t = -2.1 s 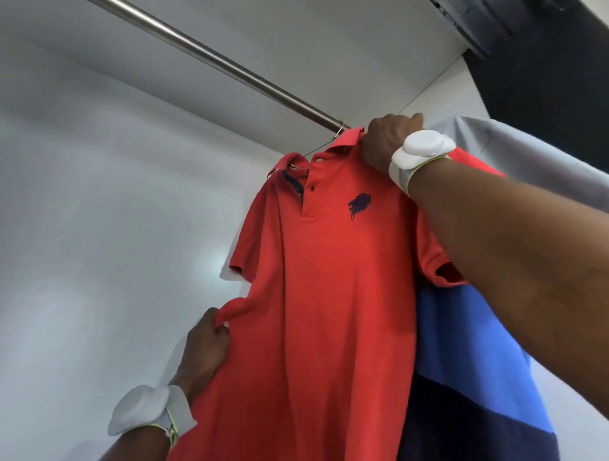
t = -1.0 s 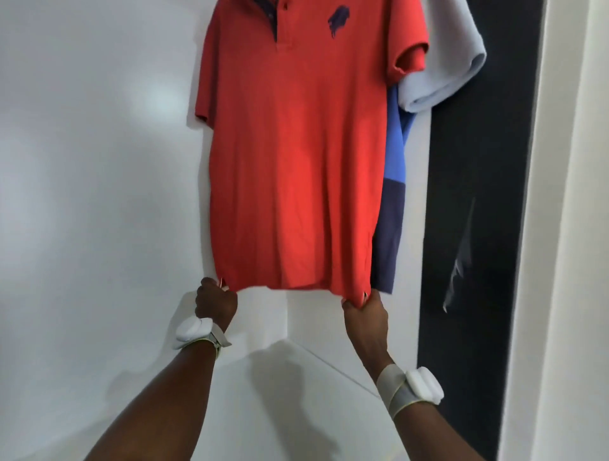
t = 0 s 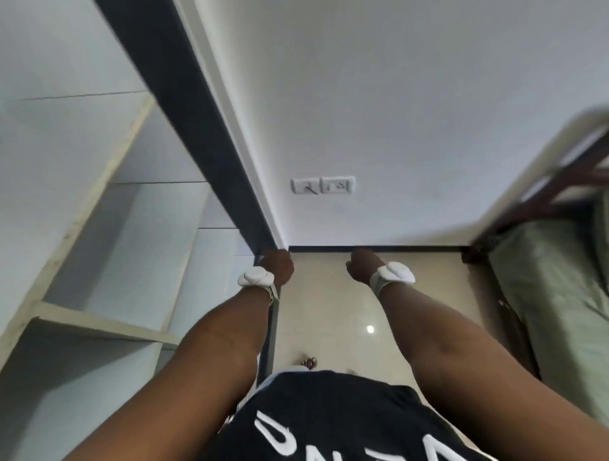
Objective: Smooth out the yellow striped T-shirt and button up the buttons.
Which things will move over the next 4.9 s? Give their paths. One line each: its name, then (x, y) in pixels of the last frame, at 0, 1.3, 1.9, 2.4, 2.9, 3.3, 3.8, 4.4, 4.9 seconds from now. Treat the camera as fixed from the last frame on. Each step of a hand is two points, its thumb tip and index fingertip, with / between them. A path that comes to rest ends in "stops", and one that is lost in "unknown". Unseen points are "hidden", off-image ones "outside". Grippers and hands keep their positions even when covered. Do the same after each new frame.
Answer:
left hand: (286, 260)/(285, 265) (399, 451)/(392, 445) outside outside outside outside outside outside unknown
right hand: (350, 263)/(355, 265) outside outside outside outside outside outside unknown

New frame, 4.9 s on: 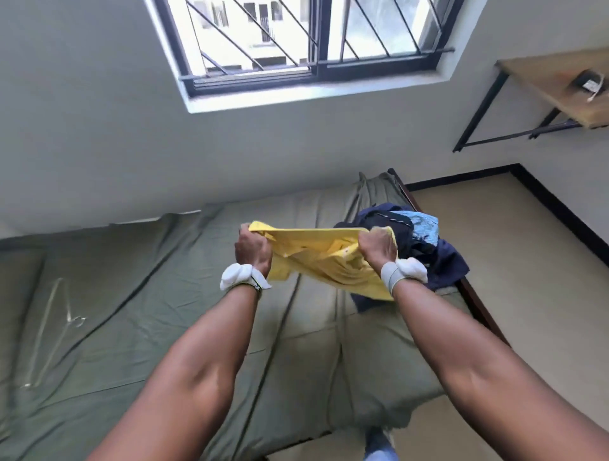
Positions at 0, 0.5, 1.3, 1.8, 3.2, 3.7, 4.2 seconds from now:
yellow striped polo shirt: (324, 255) (209, 277) (206, 260) (215, 269) (217, 279) (201, 313) (172, 392)
left hand: (243, 229)/(246, 227) (99, 173)/(113, 212) (88, 198)/(95, 190) (30, 221)/(34, 222) (57, 239)/(67, 249) outside/(36, 295) (23, 365)/(12, 378)
right hand: (358, 231)/(360, 238) (257, 192)/(256, 195) (270, 228)/(273, 237) (273, 180)/(288, 208) (325, 214)/(319, 209) (273, 241)/(267, 246) (257, 337)/(259, 340)

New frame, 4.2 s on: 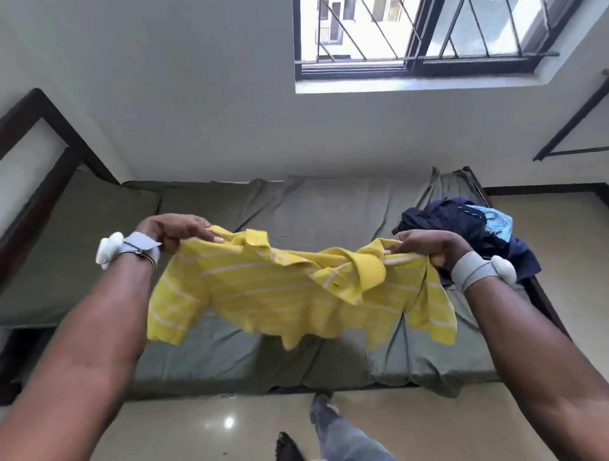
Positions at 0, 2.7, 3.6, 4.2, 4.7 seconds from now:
left hand: (221, 244)/(216, 250) (251, 322)/(248, 325) (298, 273)/(280, 257) (293, 269)/(286, 257) (246, 255)/(247, 256)
right hand: (383, 259)/(387, 260) (358, 337)/(360, 342) (390, 254)/(390, 252) (344, 267)/(347, 261) (310, 273)/(315, 264)

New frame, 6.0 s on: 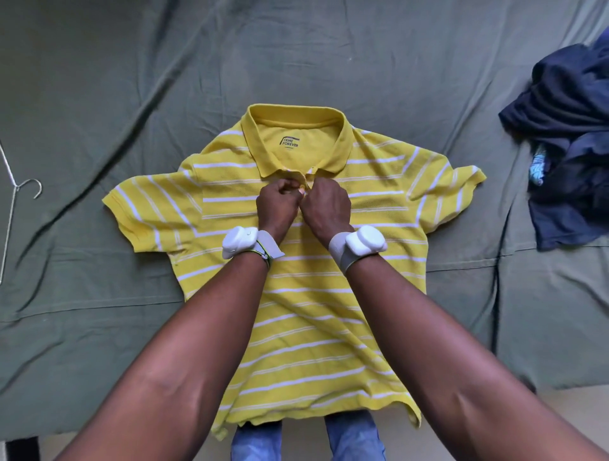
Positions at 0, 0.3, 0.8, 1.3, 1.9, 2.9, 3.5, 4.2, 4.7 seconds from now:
left hand: (305, 192)/(302, 190) (303, 188)/(302, 194) (305, 192)/(304, 195) (300, 193)/(304, 194) (301, 192)/(301, 196) (299, 164)/(299, 161) (299, 162)/(301, 165) stops
right hand: (310, 190)/(318, 191) (309, 191)/(312, 191) (310, 195)/(308, 201) (306, 198)/(309, 195) (308, 196)/(311, 196) (314, 169)/(315, 175) (303, 170)/(305, 170) (311, 168)/(309, 167) (300, 173)/(306, 170)

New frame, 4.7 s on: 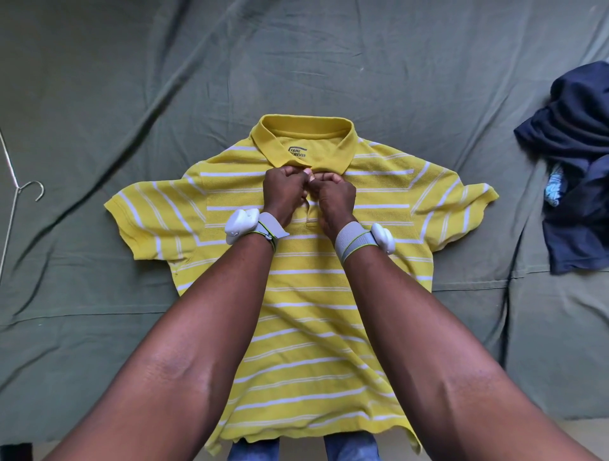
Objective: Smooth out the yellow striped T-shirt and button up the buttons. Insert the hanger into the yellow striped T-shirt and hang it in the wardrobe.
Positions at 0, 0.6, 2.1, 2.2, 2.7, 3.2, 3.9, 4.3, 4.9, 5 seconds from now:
wire hanger: (11, 191) (11, 191) (11, 191) (7, 182) (43, 215) (198, 190) (253, 128) (341, 124) (344, 137) (344, 140)
left hand: (309, 172)/(309, 180) (309, 160)/(296, 180) (12, 240)/outside (16, 240)/outside outside/(20, 245) (165, 179)/(171, 180) (252, 94)/(244, 104) (346, 116)/(334, 120) (293, 126)/(268, 130) (292, 133)/(272, 131)
right hand: (306, 184)/(312, 182) (318, 167)/(317, 167) (48, 252)/(66, 199) (50, 253)/(67, 198) (69, 212)/(75, 199) (277, 170)/(265, 186) (359, 127)/(361, 128) (335, 89)/(334, 88) (348, 124)/(349, 109) (343, 137)/(347, 119)

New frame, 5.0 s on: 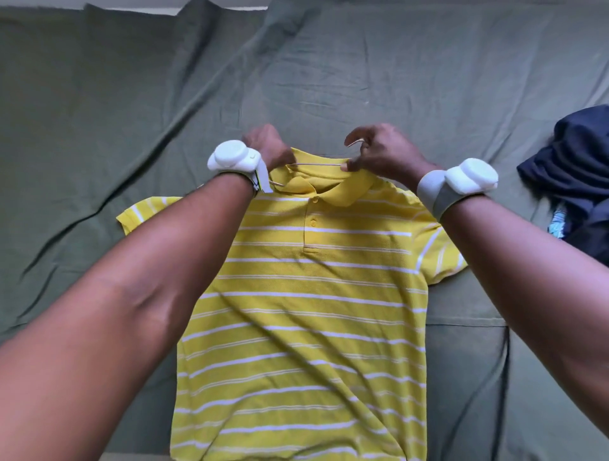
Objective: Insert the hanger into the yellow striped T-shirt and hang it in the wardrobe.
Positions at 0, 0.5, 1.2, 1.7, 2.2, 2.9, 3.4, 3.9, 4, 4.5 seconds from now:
yellow striped polo shirt: (306, 306) (306, 305) (303, 307) (299, 320) outside hidden hidden hidden hidden hidden
wire hanger: (344, 168) (350, 160) (306, 143) (299, 158) (143, 253) hidden hidden hidden hidden hidden
left hand: (294, 160)/(275, 158) (250, 164)/(254, 160) (262, 156)/(266, 150) (232, 177)/(231, 168) (96, 409)/(61, 369) unknown
right hand: (342, 167)/(347, 149) (356, 161)/(370, 157) (290, 111)/(299, 132) (373, 180)/(381, 188) outside/(431, 434) unknown

